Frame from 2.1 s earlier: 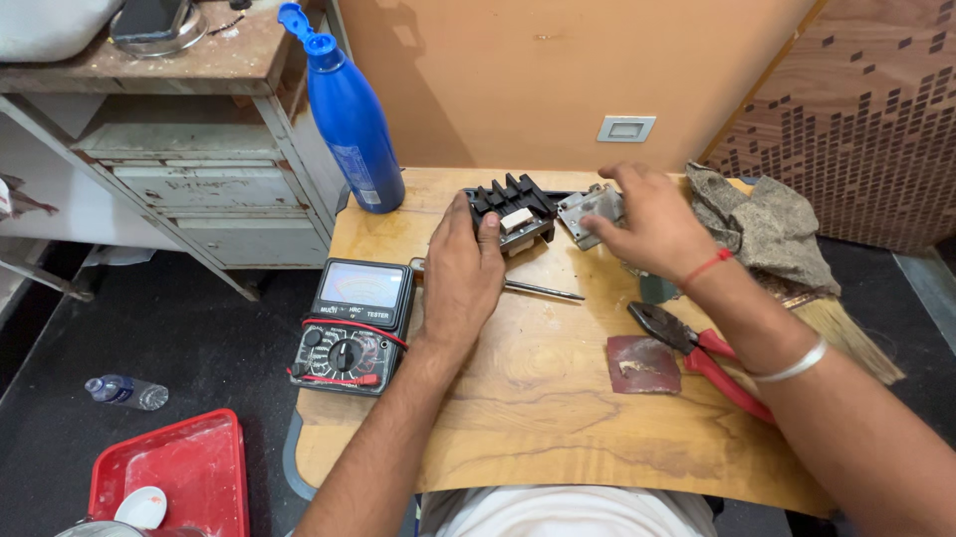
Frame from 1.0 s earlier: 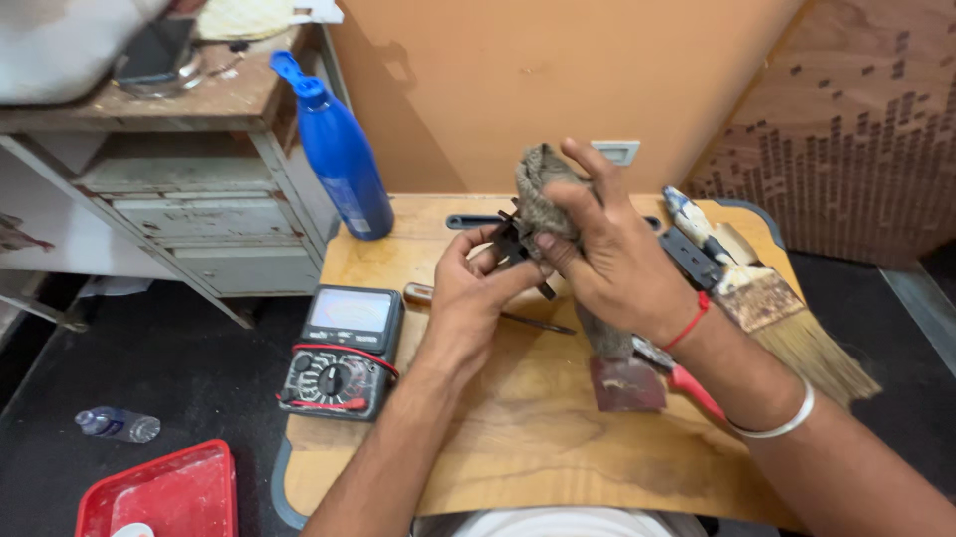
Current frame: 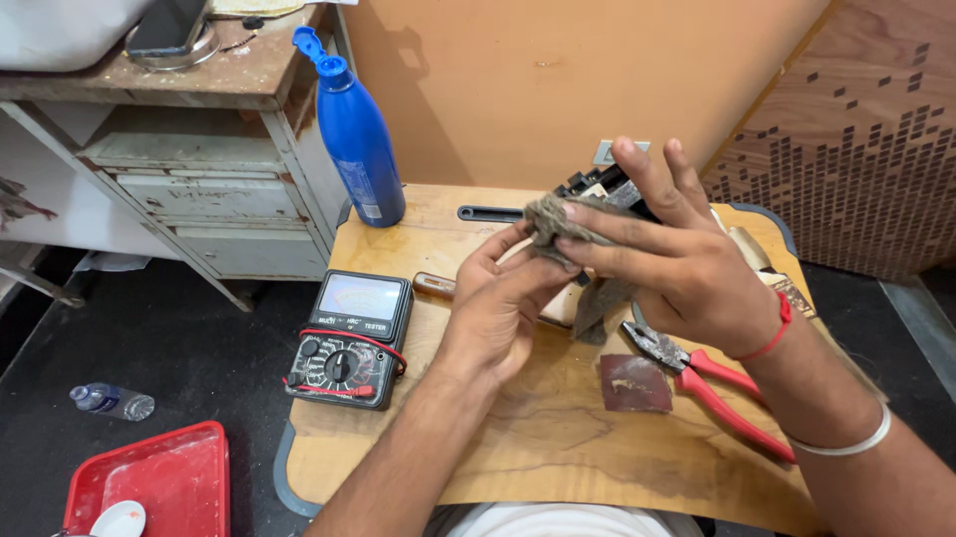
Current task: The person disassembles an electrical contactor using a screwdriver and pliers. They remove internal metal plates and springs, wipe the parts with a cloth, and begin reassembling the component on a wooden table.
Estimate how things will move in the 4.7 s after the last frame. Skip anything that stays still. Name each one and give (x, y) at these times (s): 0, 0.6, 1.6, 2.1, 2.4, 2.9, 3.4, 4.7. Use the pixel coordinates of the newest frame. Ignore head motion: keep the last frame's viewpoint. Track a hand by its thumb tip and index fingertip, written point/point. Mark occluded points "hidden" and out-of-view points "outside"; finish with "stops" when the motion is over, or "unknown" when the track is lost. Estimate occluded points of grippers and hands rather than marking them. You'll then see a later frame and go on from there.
black contactor body: (597, 197) (529, 188) (503, 217) (502, 221) (502, 219) (507, 225) (500, 230) (499, 226)
grey-brown cloth rag: (575, 246) (847, 234) (718, 221) stops
grey metal base plate: (591, 230) (591, 230) (591, 230) (599, 210) (641, 194) (602, 236) (583, 271) (631, 328)
left hand: (558, 262)/(542, 217) (505, 232)/(506, 209) (487, 253)/(465, 228) (488, 257)/(464, 231) (491, 255)/(464, 231) (496, 258)/(470, 232) (509, 261)/(466, 220) (597, 297)/(623, 296)
right hand: (638, 250)/(563, 248) (853, 161)/(847, 158) (604, 226)/(634, 200) (584, 238)/(622, 188) (693, 180)/(638, 175) (626, 221)/(615, 213) (626, 265)/(635, 282) (655, 349)/(679, 361)

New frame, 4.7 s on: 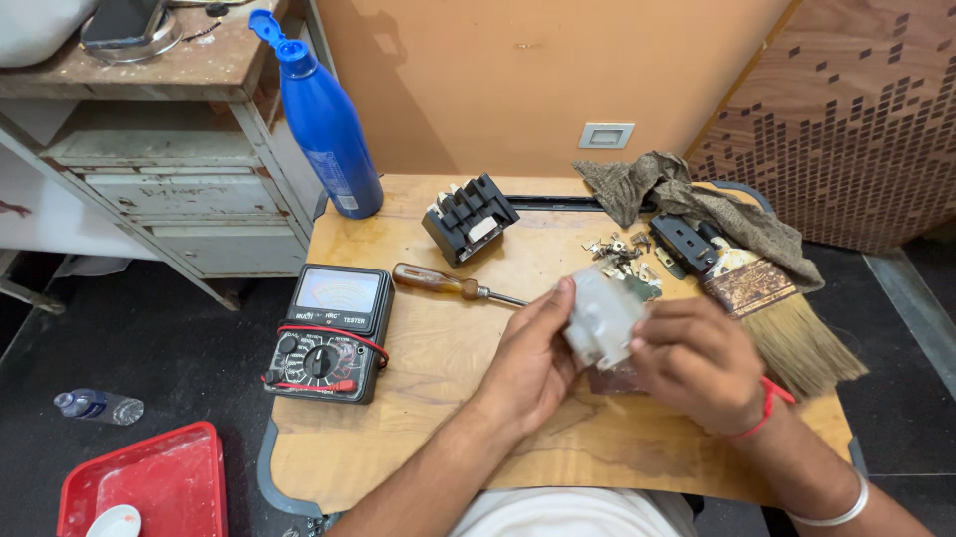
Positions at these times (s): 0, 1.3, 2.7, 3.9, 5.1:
grey-brown cloth rag: (695, 206) (580, 291) (668, 291) (675, 286) (550, 327)
grey metal base plate: (602, 316) hidden (564, 297) (567, 301) (503, 239)
left hand: (568, 287)/(595, 284) (539, 242)/(610, 223) (493, 236)/(590, 237) (496, 237)/(604, 241) (433, 208)/(511, 176)
right hand: (626, 336)/(649, 348) (576, 220)/(576, 201) (750, 195)/(764, 184) (756, 156)/(711, 186) (595, 314)/(573, 290)

